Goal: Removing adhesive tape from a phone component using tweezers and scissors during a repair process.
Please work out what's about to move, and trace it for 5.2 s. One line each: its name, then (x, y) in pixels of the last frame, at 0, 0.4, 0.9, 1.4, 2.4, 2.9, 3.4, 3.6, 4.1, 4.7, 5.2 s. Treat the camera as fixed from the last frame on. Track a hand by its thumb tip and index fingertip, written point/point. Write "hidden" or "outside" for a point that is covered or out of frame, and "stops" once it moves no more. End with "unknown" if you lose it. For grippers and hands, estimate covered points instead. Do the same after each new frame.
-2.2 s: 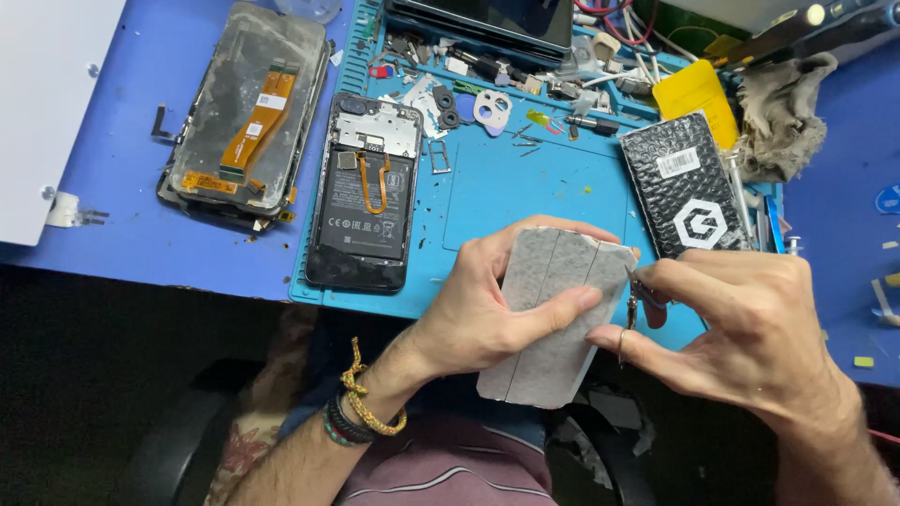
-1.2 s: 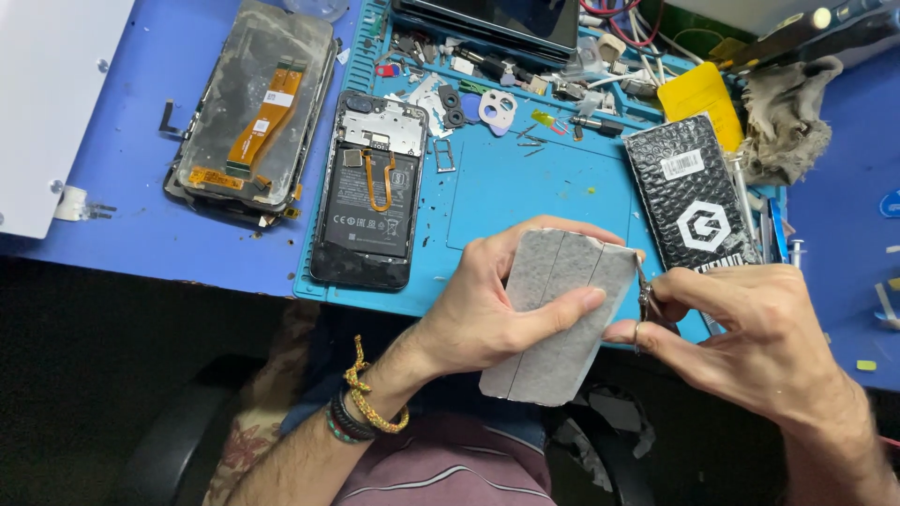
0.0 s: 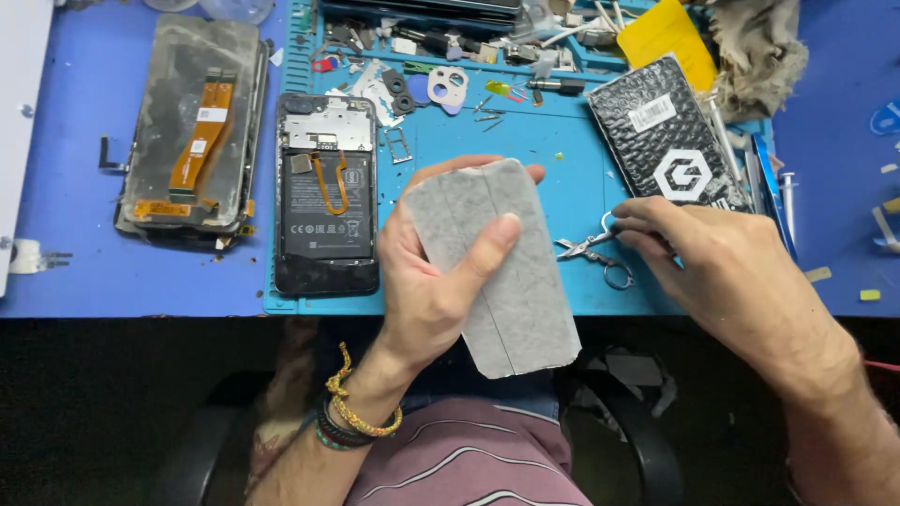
phone panel covered in grey tape: (494, 268) (497, 270) (497, 271) (502, 274) (506, 273) (507, 278) (511, 274) (515, 272) (519, 283) (530, 280) (526, 273)
left hand: (514, 221)/(496, 173) (513, 223)/(487, 171) (516, 228)/(492, 176) (519, 231)/(490, 176) (526, 234)/(494, 180) (525, 239)/(493, 184) (529, 237)/(499, 183) (533, 236)/(502, 183) (535, 241)/(501, 184) (544, 235)/(504, 180) (540, 234)/(509, 184)
right hand: (627, 241)/(624, 219) (576, 242)/(572, 232) (587, 233)/(584, 250) (579, 229)/(577, 239) (591, 240)/(578, 242) (580, 220)/(582, 214) (660, 246)/(646, 259) (716, 281)/(705, 313) (744, 385)/(720, 396) (668, 295)/(656, 280) (660, 267)/(686, 238)

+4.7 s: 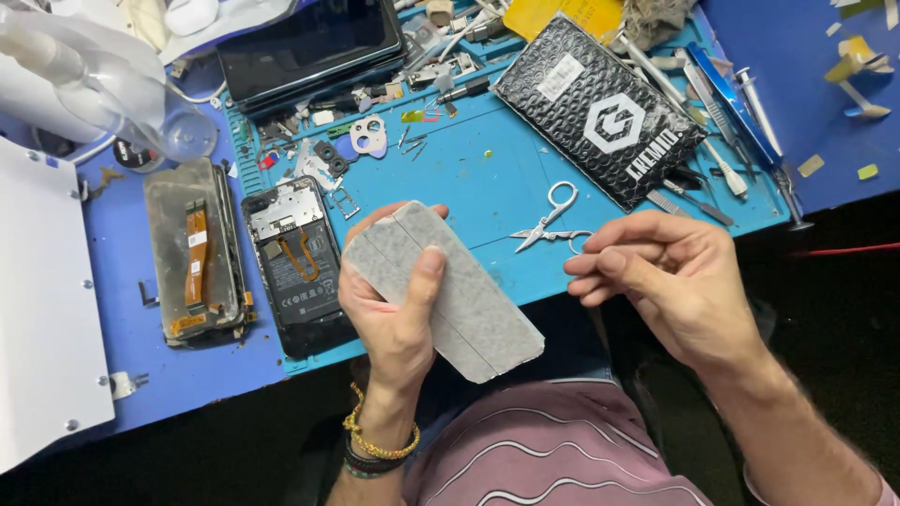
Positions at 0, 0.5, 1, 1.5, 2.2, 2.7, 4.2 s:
phone panel covered in grey tape: (446, 292) (444, 286) (444, 278) (443, 278) (440, 278) (441, 280) (474, 318)
small silver scissors: (548, 229) (548, 229) (545, 245) (553, 233) (570, 256) (604, 246) (522, 186)
left hand: (436, 253)/(399, 215) (441, 250)/(410, 213) (437, 244)/(406, 212) (439, 244)/(409, 211) (435, 245)/(408, 211) (436, 245)/(412, 212) (488, 273)/(497, 242)
right hand: (601, 256)/(592, 244) (594, 229)/(606, 194) (568, 252)/(568, 236) (561, 228)/(571, 222) (557, 260)/(540, 227) (578, 252)/(592, 227) (401, 478)/(353, 462)

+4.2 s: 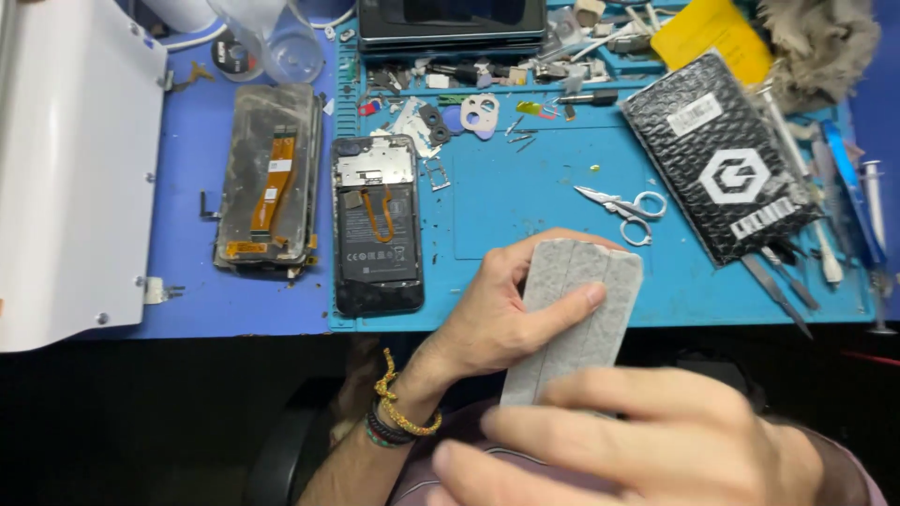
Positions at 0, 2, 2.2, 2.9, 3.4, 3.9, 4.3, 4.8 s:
phone panel covered in grey tape: (572, 332) (582, 336) (583, 334) (586, 339) (586, 336) (586, 338) (586, 338) (589, 346)
black bubble-wrap pouch with white logo: (719, 155) (797, 44) (791, 61) (783, 67) stops
left hand: (605, 291)/(617, 261) (609, 298)/(618, 271) (609, 297)/(620, 272) (613, 301)/(623, 275) (611, 301)/(621, 273) (613, 301)/(623, 273) (615, 301)/(624, 272) (618, 310)/(629, 284)
right hand: (522, 489)/(466, 455) (776, 105)/(848, 24) (795, 167)/(846, 133) (802, 240)/(791, 231) (802, 227)/(793, 210) (724, 210)/(742, 188) (771, 208)/(767, 191) (850, 436)/(869, 449)

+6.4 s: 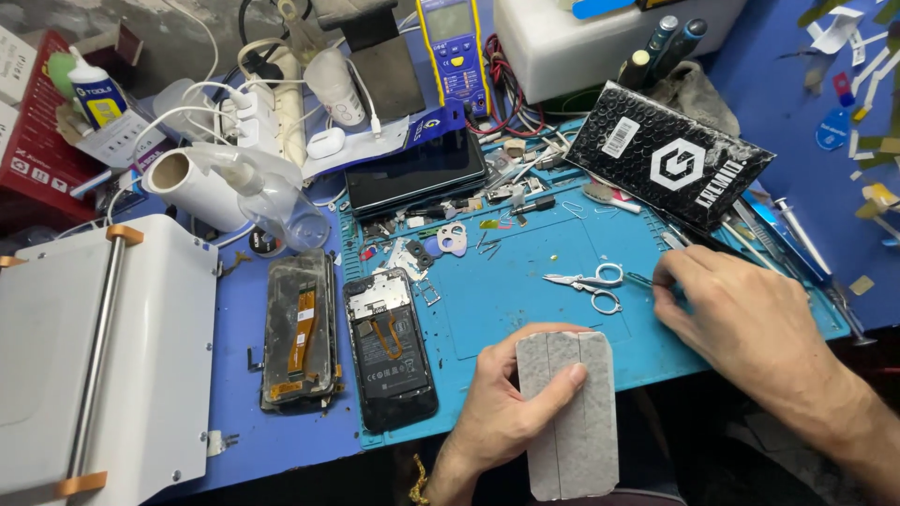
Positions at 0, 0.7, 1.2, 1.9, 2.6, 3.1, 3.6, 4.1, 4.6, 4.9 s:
phone panel covered in grey tape: (568, 415) (541, 385) (544, 376) (530, 377) (529, 373) (530, 376) stops
razor blade with yellow wrapper: (643, 281) (607, 303) (590, 289) (595, 290) (579, 296) (575, 303) (573, 304) (576, 304) (579, 310) (576, 313)
left hand: (582, 369)/(586, 339) (535, 328)/(537, 304) (543, 329)/(545, 303) stops
right hand: (663, 291)/(672, 287) (626, 311)/(646, 300) (603, 311)/(657, 314) (609, 293)/(627, 286) (597, 298)/(618, 292) (595, 299)/(613, 295) (592, 298)/(613, 293) (594, 299)/(613, 298) (596, 308)/(609, 307) (598, 308)/(611, 307)

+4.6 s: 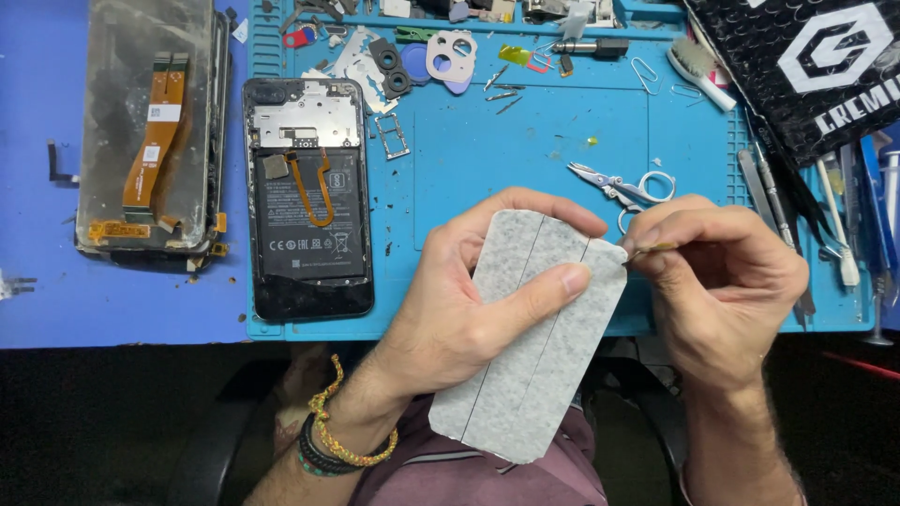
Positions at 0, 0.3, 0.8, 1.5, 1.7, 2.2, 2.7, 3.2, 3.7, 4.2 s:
phone panel covered in grey tape: (529, 336) (529, 338) (522, 342) (521, 346) (518, 346) (517, 351) (516, 350) (525, 350) stops
razor blade with yellow wrapper: (648, 250) (647, 256) (645, 259) (650, 263) (647, 261) (648, 271) (642, 277) (655, 275) (642, 283) (654, 282)
left hand: (585, 276)/(592, 236) (587, 275)/(593, 234) (580, 279)/(589, 238) (582, 281)/(590, 240) (580, 279)/(589, 242) (578, 286)/(587, 243) (579, 283)/(586, 245) (589, 288)/(597, 251) stops
right hand: (642, 243)/(658, 246) (653, 247)/(664, 247) (650, 253)/(653, 249) (661, 253)/(662, 253) (654, 260)/(654, 252) (663, 269)/(661, 264) (642, 262)/(649, 268) (657, 256)/(664, 262) (649, 251)/(653, 273) (663, 263)/(669, 266)

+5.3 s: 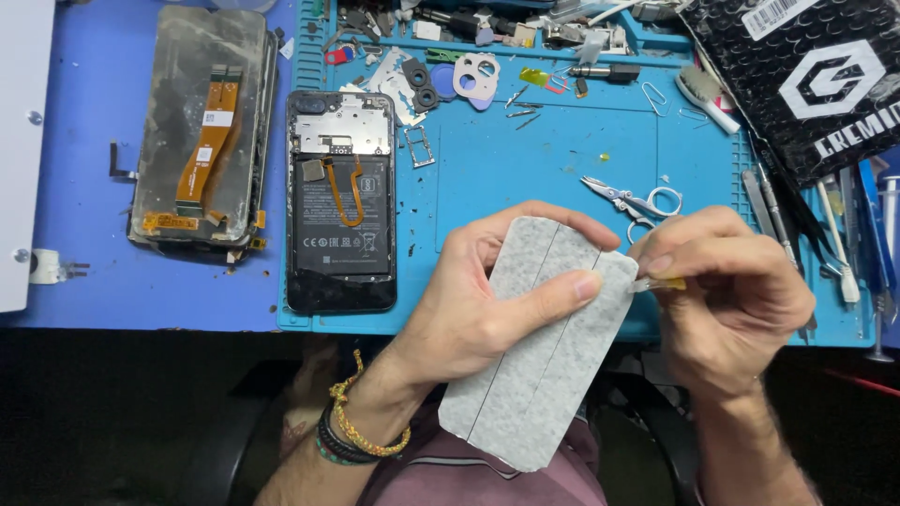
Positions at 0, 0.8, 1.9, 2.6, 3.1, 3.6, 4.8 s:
razor blade with yellow wrapper: (660, 284) (686, 274) (685, 265) (659, 281) (669, 263) (655, 285) (652, 281)
left hand: (599, 283)/(607, 250) (594, 285)/(602, 247) (591, 283)/(601, 245) (594, 283)/(604, 246) (576, 273)/(590, 232) (589, 277)/(598, 240) (589, 285)/(600, 247)
right hand: (655, 268)/(669, 268) (697, 273)/(706, 266) (695, 264)/(716, 251) (642, 276)/(667, 276) (661, 256)/(692, 256) (643, 265)/(664, 271) (643, 281)/(665, 278)

